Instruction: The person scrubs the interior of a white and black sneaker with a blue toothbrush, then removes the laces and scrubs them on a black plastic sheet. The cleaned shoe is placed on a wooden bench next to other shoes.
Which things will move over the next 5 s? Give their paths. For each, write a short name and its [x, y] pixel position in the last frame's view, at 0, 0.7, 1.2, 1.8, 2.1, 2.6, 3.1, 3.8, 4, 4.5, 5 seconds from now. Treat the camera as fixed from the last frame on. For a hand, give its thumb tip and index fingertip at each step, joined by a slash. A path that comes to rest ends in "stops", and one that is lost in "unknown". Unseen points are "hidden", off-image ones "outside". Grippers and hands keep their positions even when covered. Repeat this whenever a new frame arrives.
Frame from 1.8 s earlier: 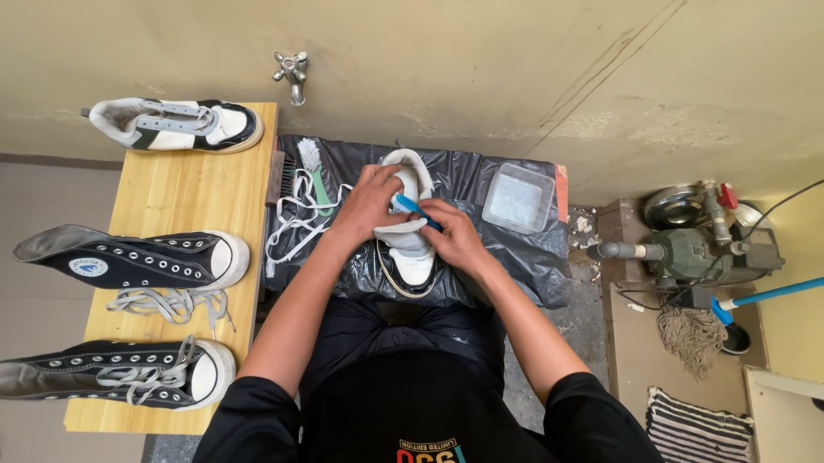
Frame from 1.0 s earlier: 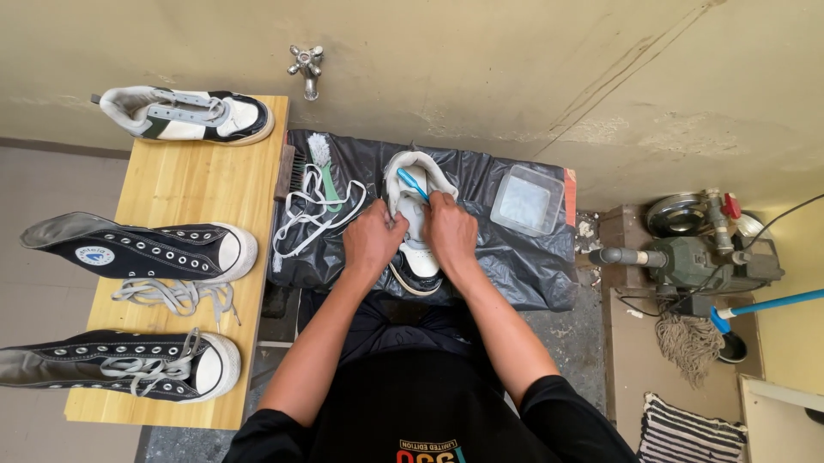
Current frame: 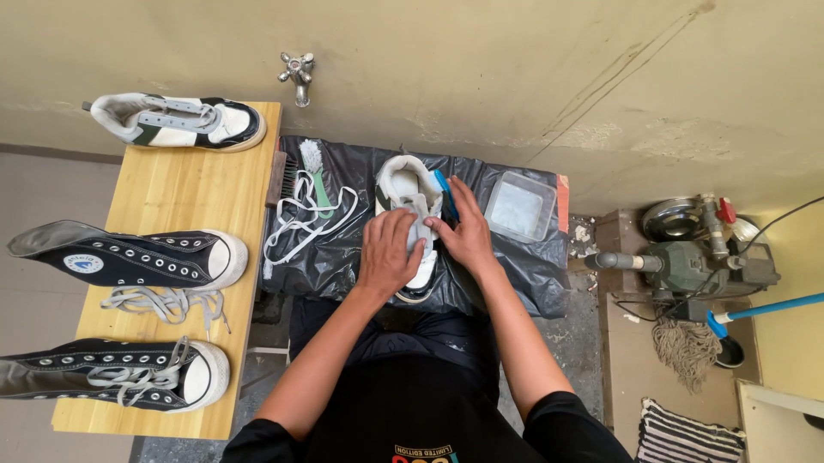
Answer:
white and black sneaker: [408, 221] [411, 236] [409, 232] [405, 232] [405, 232] [400, 226] [273, 205] [160, 176] [162, 177] stops
blue toothbrush: [449, 199] [456, 186] [445, 199] [456, 230] [460, 301] [440, 303] [375, 237] [247, 165] [244, 167] [232, 168] [232, 169]
left hand: [422, 240]/[415, 214] [412, 214]/[411, 202] [398, 195]/[390, 179] [398, 216]/[371, 183] [401, 169]/[380, 139] [398, 150]/[396, 157] [208, 156]/[206, 168] [83, 159]/[96, 165] [89, 161]/[102, 169] [92, 162]/[96, 175] [101, 170]/[106, 183]
right hand: [425, 220]/[445, 182] [449, 213]/[444, 193] [432, 213]/[432, 188] [431, 256]/[456, 226] [441, 310]/[444, 303] [423, 299]/[430, 293] [360, 250]/[367, 227] [231, 185]/[240, 170] [232, 184]/[252, 158] [228, 187]/[244, 166] [227, 186]/[246, 167]

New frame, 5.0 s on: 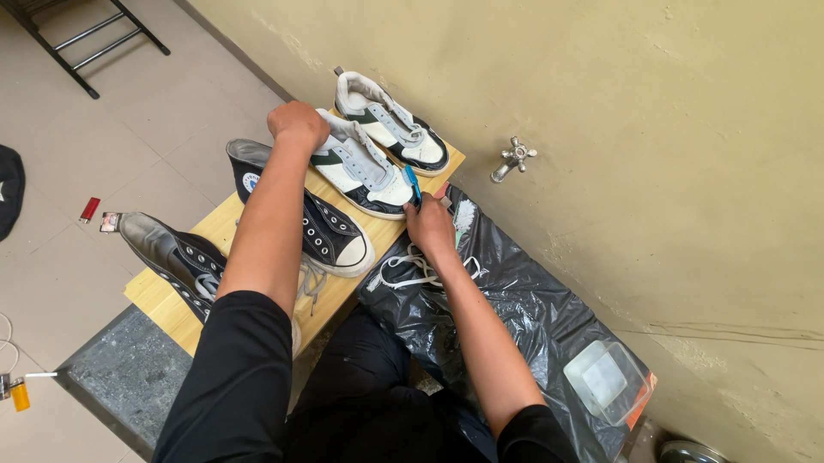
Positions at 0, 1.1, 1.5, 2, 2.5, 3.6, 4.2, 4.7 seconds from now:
blue toothbrush: [416, 193] [483, 260] [447, 268] [694, 342] outside [724, 344] [639, 331] [646, 323]
white shoelaces: [412, 268] [437, 262] [433, 263] [539, 267] outside [583, 307] [601, 296] [482, 317]
left hand: [312, 121]/[304, 130] [415, 253]/[419, 242] [421, 279]/[422, 270] [436, 255]/[432, 248] [584, 413]/[606, 344] unknown
right hand: [406, 205]/[424, 196] [473, 273]/[477, 262] [440, 291]/[445, 269] [652, 334]/[652, 323] outside [683, 336]/[687, 294] [614, 328]/[602, 321] [629, 325]/[621, 330]

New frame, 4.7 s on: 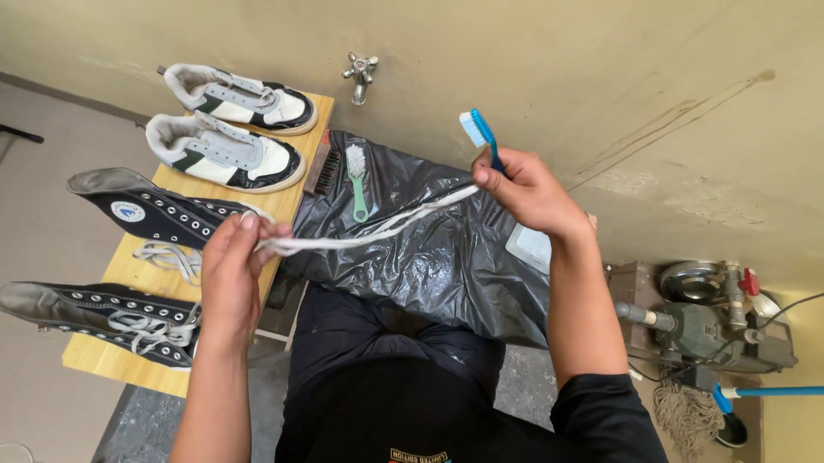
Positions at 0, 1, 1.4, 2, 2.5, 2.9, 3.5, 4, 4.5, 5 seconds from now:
blue toothbrush: [496, 157] [563, 138] [505, 198] [451, 183] [475, 208] [458, 249] [433, 238] [405, 275] [465, 210] [445, 232]
white shoelaces: [386, 229] [508, 160] [456, 230] [420, 213] [426, 215] [424, 228] [427, 227] [428, 233] stops
left hand: [254, 216]/[274, 232] [526, 160]/[503, 172] [523, 173]/[492, 182] [385, 237]/[372, 249] [398, 270]/[381, 247] [383, 281]/[381, 269] [390, 275]/[387, 275] [387, 278]/[383, 279] [385, 278]/[383, 279] [380, 283]/[375, 285]
right hand: [480, 166]/[481, 175] [548, 135]/[529, 135] [459, 224]/[489, 183] [451, 197]/[459, 193] [479, 215]/[475, 207] [465, 259]/[459, 253] [438, 247]/[431, 244] [427, 284]/[406, 269] [477, 231]/[462, 208] [463, 252]/[444, 234]

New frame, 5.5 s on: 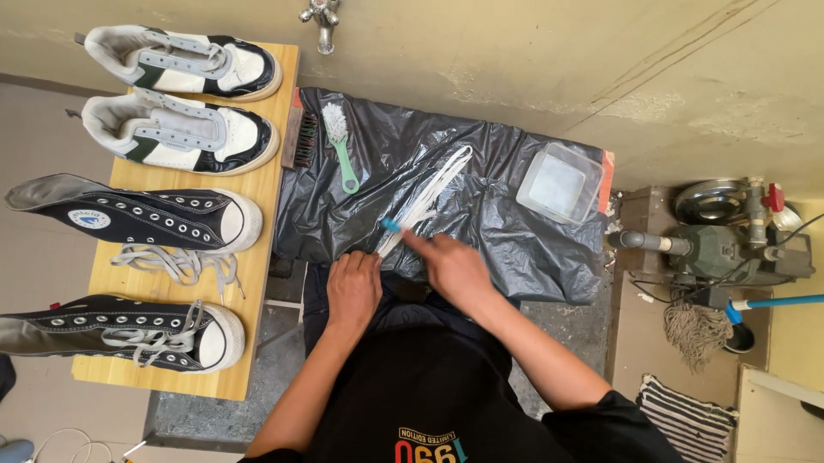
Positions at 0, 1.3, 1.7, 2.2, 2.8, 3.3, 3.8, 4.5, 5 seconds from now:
blue toothbrush: [403, 233] [485, 169] [494, 211] [463, 192] [463, 216] [445, 194] [493, 187] [420, 247] [489, 184]
white shoelaces: [424, 202] [429, 207] [426, 208] [425, 211] [423, 221] [421, 216] [426, 206] stops
right hand: [436, 248]/[409, 229] [498, 193]/[484, 163] [504, 231]/[491, 205] [478, 220]/[456, 196] [479, 247]/[456, 219] [465, 216]/[442, 196] [501, 176]/[493, 145] [448, 256]/[419, 236] [505, 211]/[489, 180]

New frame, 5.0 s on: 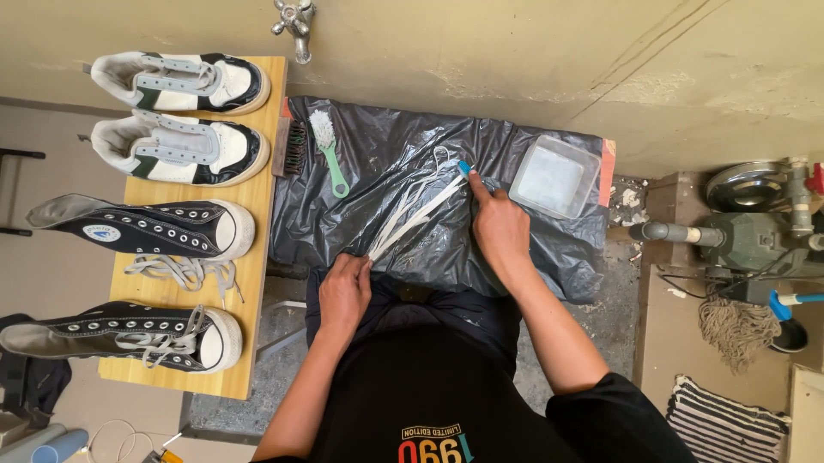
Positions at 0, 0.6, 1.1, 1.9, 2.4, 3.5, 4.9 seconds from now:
blue toothbrush: [472, 180] [441, 209] [390, 250] [415, 202] [465, 168] [448, 193] [405, 237]
right hand: [490, 208]/[473, 177] [464, 231]/[438, 208] [418, 255]/[388, 243] [440, 226]/[416, 202] [482, 194]/[463, 166] [461, 226]/[442, 195] [433, 251]/[406, 234]

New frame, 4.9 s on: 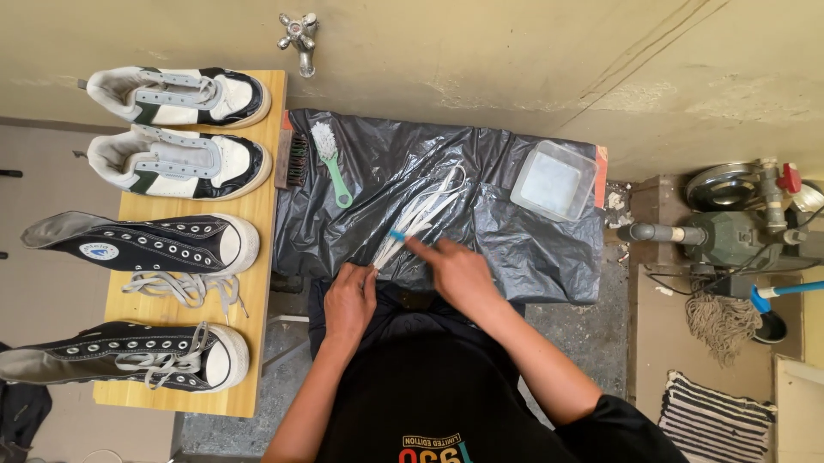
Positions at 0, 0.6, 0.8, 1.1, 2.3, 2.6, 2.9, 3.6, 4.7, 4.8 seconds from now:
blue toothbrush: [412, 243] [460, 177] [451, 182] [416, 237] [488, 211] [420, 225] [421, 224] [406, 253] [457, 183] [466, 174]
right hand: [440, 256]/[412, 239] [475, 201]/[457, 174] [464, 209]/[444, 183] [441, 251]/[412, 236] [502, 232]/[482, 218] [448, 243]/[418, 225] [444, 246]/[418, 229] [434, 263]/[405, 249] [473, 208]/[452, 186] [483, 198]/[464, 171]

